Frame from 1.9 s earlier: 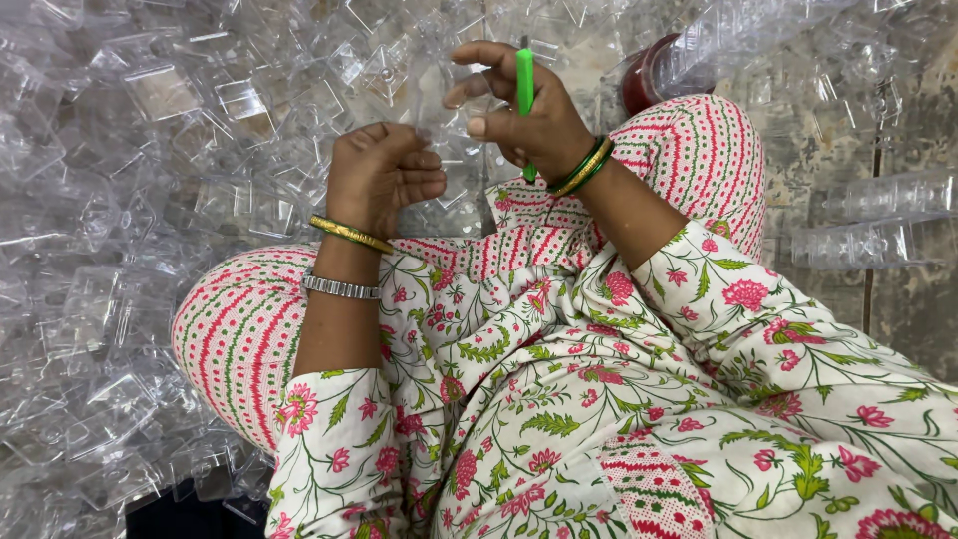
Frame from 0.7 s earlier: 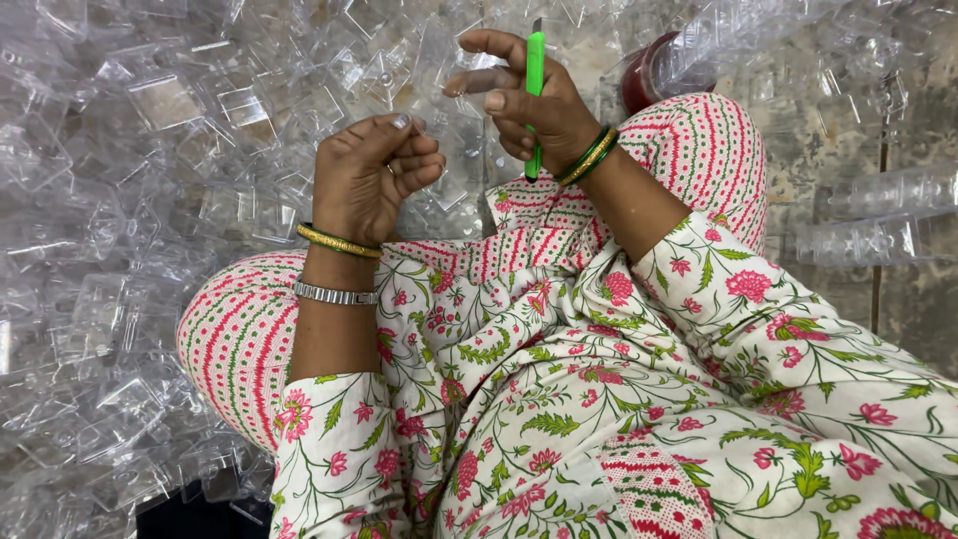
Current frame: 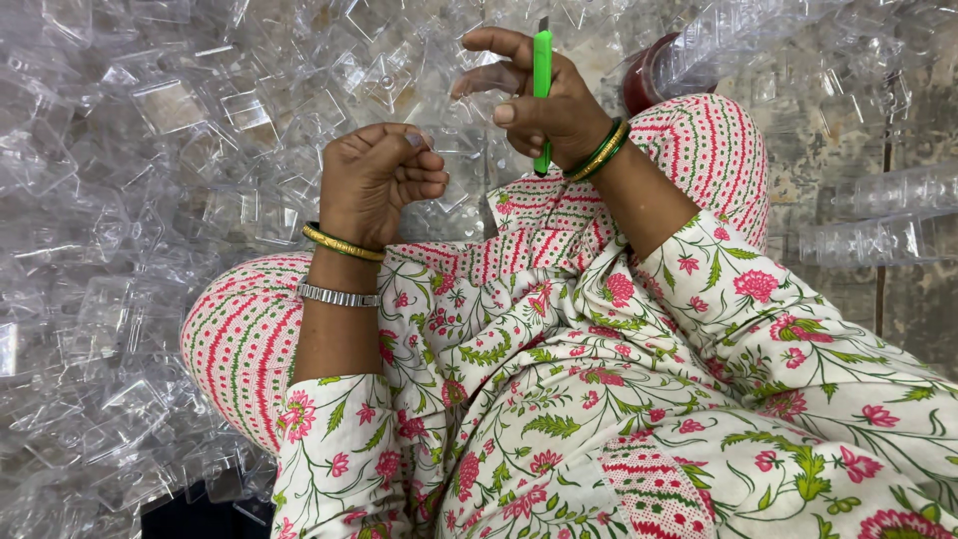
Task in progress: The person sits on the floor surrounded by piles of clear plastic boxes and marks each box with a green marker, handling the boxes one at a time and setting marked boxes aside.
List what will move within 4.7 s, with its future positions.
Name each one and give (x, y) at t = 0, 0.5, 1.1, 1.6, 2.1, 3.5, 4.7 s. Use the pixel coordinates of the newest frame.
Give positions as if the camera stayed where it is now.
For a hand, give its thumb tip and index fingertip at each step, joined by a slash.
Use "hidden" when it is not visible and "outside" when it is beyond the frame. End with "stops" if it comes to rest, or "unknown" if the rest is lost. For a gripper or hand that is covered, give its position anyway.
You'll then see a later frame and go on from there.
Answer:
green utility knife: (542, 87) (504, 117) (553, 86) (546, 88) (498, 74) (516, 46) (485, 98)
stack of clear plastic boxes: (454, 105) (408, 129) (396, 127) (442, 129) (421, 112) (397, 138) (402, 135)
left hand: (410, 134)/(423, 138) (402, 101)/(391, 103) (423, 121)/(376, 103) (468, 165)/(429, 83) (456, 162)/(392, 71) (350, 94)/(389, 108) (386, 95)/(376, 120)
right hand: (505, 115)/(474, 40) (450, 131)/(444, 109) (503, 70)/(495, 66) (496, 110)/(486, 108) (487, 104)/(490, 65) (492, 74)/(512, 86) (474, 125)/(477, 50)

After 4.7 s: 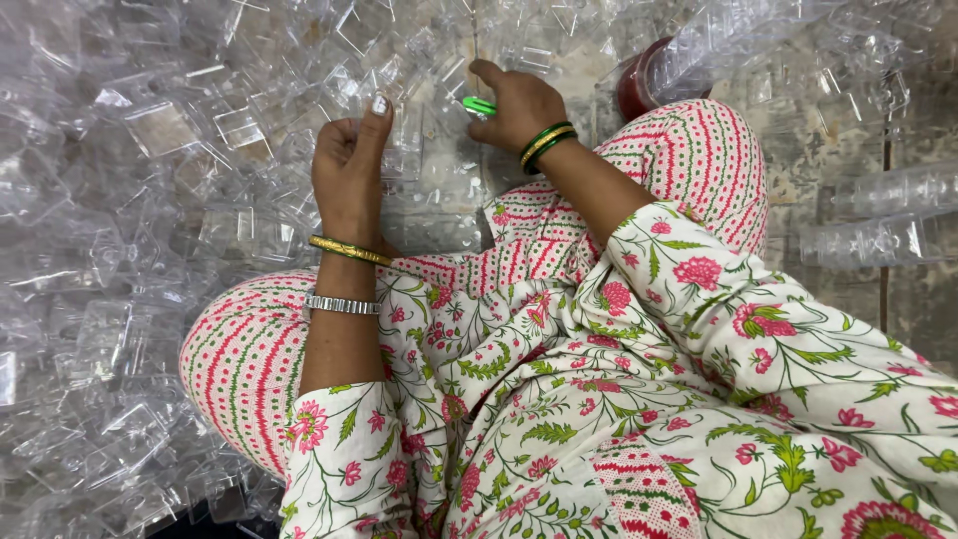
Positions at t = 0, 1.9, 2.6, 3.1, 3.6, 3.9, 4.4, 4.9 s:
green utility knife: (479, 106) hidden (529, 60) (548, 44) (518, 59) (481, 79) (480, 137) (470, 146)
stack of clear plastic boxes: (397, 147) (384, 114) (395, 130) (419, 125) (415, 126) (426, 175) (433, 196) (441, 234)
left hand: (379, 108)/(370, 132) (423, 136)/(374, 126) (431, 149)/(383, 124) (449, 152)/(397, 92) (428, 151)/(390, 90) (377, 123)/(436, 130) (386, 126)/(440, 156) (412, 146)/(470, 206)

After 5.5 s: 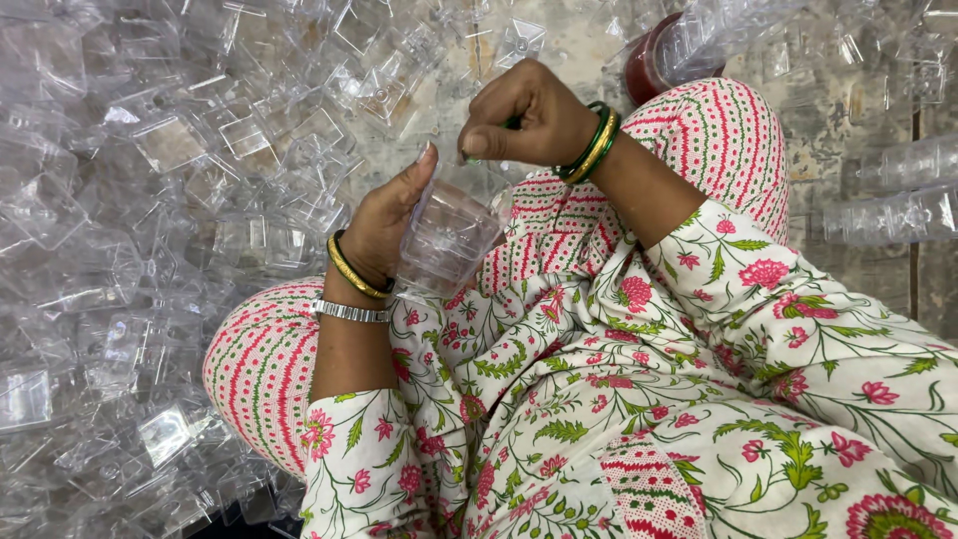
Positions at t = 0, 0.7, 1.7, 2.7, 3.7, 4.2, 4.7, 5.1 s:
green utility knife: (473, 151) (531, 38) (528, 72) (520, 35) (518, 128) (502, 77) (554, 46) (521, 71)
stack of clear plastic boxes: (446, 240) (386, 168) (435, 138) (434, 131) (402, 174) (395, 161) (413, 164) (425, 116)
left hand: (423, 149)/(478, 200) (308, 114)/(384, 118) (462, 164)/(413, 112) (447, 154)/(413, 92) (350, 117)/(400, 120) (331, 119)/(340, 93) (353, 115)/(389, 109) (432, 134)/(413, 101)
right hand: (471, 146)/(470, 153) (504, 62)/(520, 68) (484, 120)/(472, 103) (482, 60)/(504, 21) (496, 110)/(509, 121) (486, 97)/(505, 42) outside (470, 87)/(465, 91)

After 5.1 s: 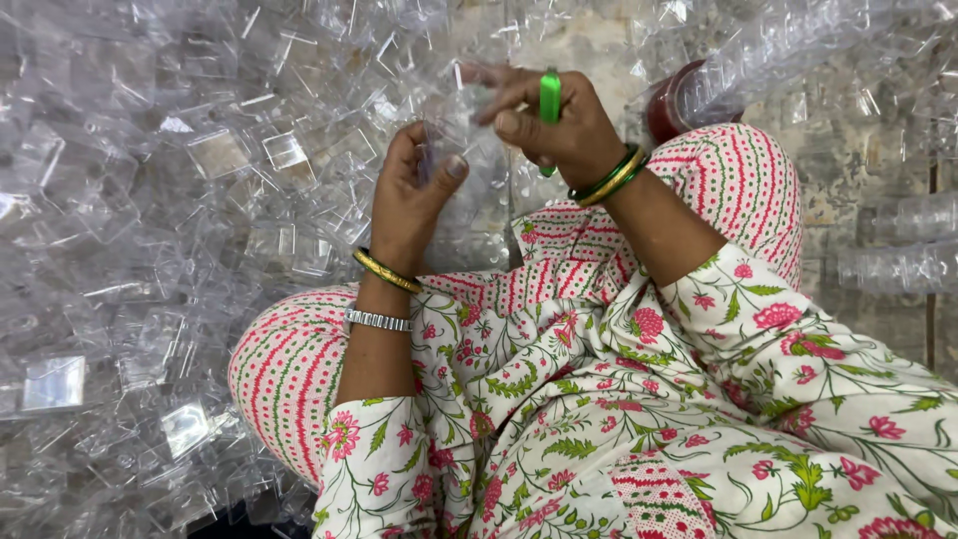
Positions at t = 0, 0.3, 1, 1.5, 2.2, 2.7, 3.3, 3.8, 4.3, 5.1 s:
green utility knife: (549, 108) (572, 100) (571, 84) (582, 93) (494, 99) (496, 96) (536, 100) (596, 87) (566, 156) (919, 308)
stack of clear plastic boxes: (455, 142) (468, 126) (470, 125) (464, 117) (448, 110) (446, 108) (454, 120) (517, 46) (485, 109) (928, 248)
left hand: (460, 159)/(445, 128) (476, 179)/(446, 124) (473, 164)/(446, 119) (475, 160)/(414, 80) (452, 152)/(406, 87) (454, 148)/(408, 86) (491, 172)/(337, 94) (494, 160)/(326, 113) (492, 170)/(444, 95) (359, 139)/(344, 127)
right hand: (502, 119)/(495, 122) (528, 121)/(532, 86) (519, 117)/(496, 69) (506, 99)/(509, 80) (503, 85)/(505, 126) (500, 88)/(502, 135) (485, 132)/(516, 24) (552, 87)/(561, 8) (515, 198)/(522, 88) (838, 274)/(919, 247)

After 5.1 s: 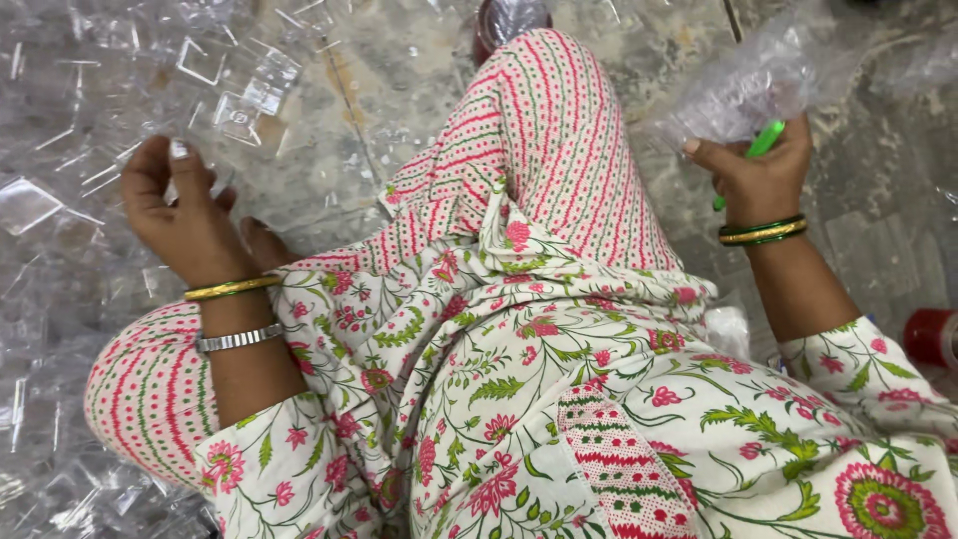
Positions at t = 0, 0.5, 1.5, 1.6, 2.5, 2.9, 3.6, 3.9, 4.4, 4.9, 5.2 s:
green utility knife: (756, 150) (752, 192) (724, 161) (690, 123) (443, 107) (391, 80) (381, 110) (410, 79) (403, 95) (400, 113) (411, 92)
stack of clear plastic boxes: (741, 93) (745, 152) (718, 112) stops
clear plastic box: hidden hidden hidden hidden hidden (309, 150) (299, 161) (304, 170) (343, 159) (334, 139) (329, 133)
left hand: (183, 150)/(166, 144) (174, 165)/(153, 165) (177, 141)/(111, 144) (205, 127)/(147, 117) (226, 133)/(167, 154) (316, 121)/(294, 113) (307, 165)/(292, 151) (272, 156)/(293, 163) (308, 152)/(293, 140) (337, 175)/(296, 111) (342, 160)/(291, 111)
right hand: (685, 144)/(739, 97) (698, 180)/(744, 155) (672, 143)/(684, 129) (634, 106)/(644, 88) (385, 16)/(384, 46) (382, 107)/(349, 74) (384, 140)/(358, 91) (368, 105)/(361, 92) (355, 108)/(343, 97) (377, 156)/(339, 117) (371, 106)/(344, 86)

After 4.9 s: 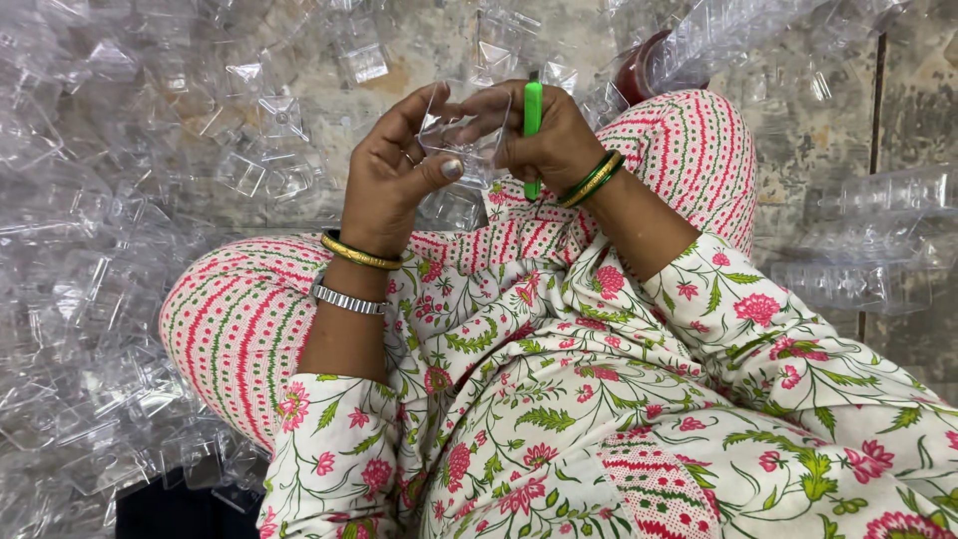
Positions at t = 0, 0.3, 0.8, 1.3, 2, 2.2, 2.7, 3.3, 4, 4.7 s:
green utility knife: (533, 124) (548, 106) (535, 111) (528, 131) (519, 148) (541, 119) (483, 136) (498, 133) (532, 90) (445, 182)
clear plastic box: (464, 127) (457, 117) (460, 132) (456, 138) (442, 146) (434, 146) (445, 179) (383, 126) (415, 142) (411, 125)
left hand: (458, 165)/(440, 89) (463, 150)/(430, 84) (445, 153)/(427, 111) (419, 148)/(428, 128) (403, 111)/(441, 133) (377, 102)/(438, 136) (400, 107)/(455, 165) (321, 85)/(373, 104) (450, 156)/(392, 121) (448, 151)/(388, 80)
right hand: (494, 156)/(473, 107) (505, 106)/(486, 78) (484, 166)/(476, 75) (484, 188)/(464, 94) (472, 184)/(464, 101) (497, 132)/(478, 100) (487, 135)/(491, 140) (472, 151)/(483, 135) (483, 107)/(481, 95) (425, 201)/(430, 169)

